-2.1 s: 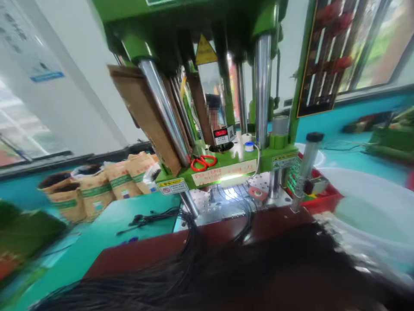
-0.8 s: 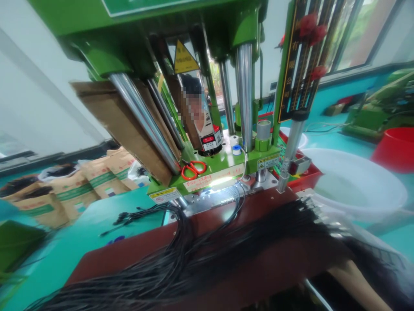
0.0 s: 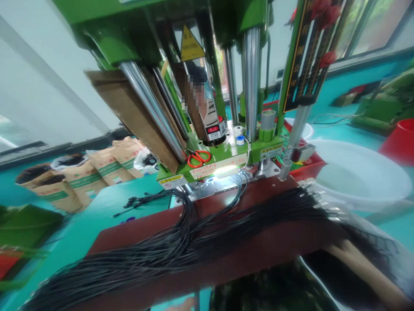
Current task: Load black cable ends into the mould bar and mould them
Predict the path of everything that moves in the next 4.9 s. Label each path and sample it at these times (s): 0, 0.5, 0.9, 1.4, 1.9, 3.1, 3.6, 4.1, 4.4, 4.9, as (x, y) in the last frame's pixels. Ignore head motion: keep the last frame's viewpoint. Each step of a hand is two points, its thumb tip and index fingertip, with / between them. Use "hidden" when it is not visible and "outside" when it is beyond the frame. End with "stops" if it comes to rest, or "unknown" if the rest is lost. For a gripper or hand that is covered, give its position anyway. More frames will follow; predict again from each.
bunch of black cables: hidden hidden (269, 208) (271, 219) (291, 246) (301, 180) (305, 181) (298, 176) (316, 216) (305, 237)

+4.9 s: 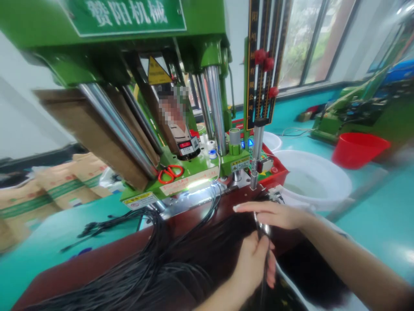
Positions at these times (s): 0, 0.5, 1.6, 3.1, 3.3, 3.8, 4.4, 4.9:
metal mould bar: hidden (229, 190) (246, 210) (243, 213) (246, 212) (242, 215) (240, 219) (240, 219)
bunch of black cables: (264, 242) (256, 249) (241, 252) (247, 247) (239, 244) (244, 248) (244, 249) (245, 252)
left hand: (268, 232)/(271, 243) (254, 228)/(261, 239) (251, 234)/(246, 241) (256, 233)/(252, 242) (238, 222)/(242, 229) (251, 228)/(248, 238) (242, 224)/(244, 234) (241, 226)/(241, 238)
right hand: (256, 217)/(237, 209) (241, 229)/(223, 229) (262, 226)/(259, 226) (260, 233)/(252, 223) (262, 228)/(255, 219) (260, 232)/(252, 222) stops

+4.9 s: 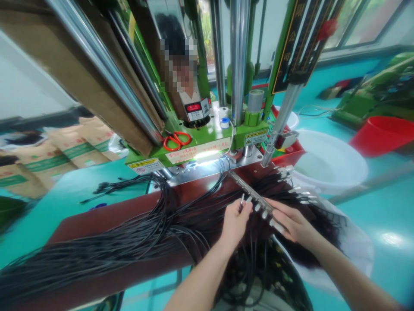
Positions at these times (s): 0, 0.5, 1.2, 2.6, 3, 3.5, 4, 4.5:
metal mould bar: (252, 194) (249, 198) (249, 199) (266, 191) (259, 193) (252, 196) (247, 187) (232, 184)
bunch of black cables: (252, 225) (251, 226) (252, 228) (261, 216) (257, 218) (251, 220) (249, 209) (240, 204)
single black cable: hidden hidden hidden (235, 206) (231, 210) (228, 216) hidden hidden
left hand: (252, 202)/(249, 212) (250, 202)/(249, 213) (242, 200)/(241, 212) (248, 182)/(243, 190) (244, 184)/(241, 193) (237, 190)/(235, 194) (217, 191)/(225, 197) (220, 192)/(225, 201)
right hand: (271, 209)/(261, 200) (268, 215)/(258, 201) (270, 214)/(259, 202) (284, 206)/(273, 196) (277, 211)/(267, 199) (271, 213)/(261, 200) (263, 184)/(255, 183) (234, 181)/(228, 183)

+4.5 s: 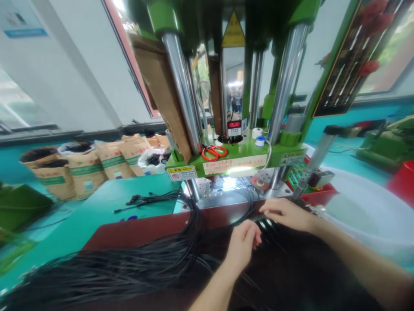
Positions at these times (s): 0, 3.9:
bunch of black cables: (275, 242) (267, 235)
bunch of black cables: (250, 207) (260, 194)
left hand: (255, 224)/(260, 236) (253, 182)/(264, 185)

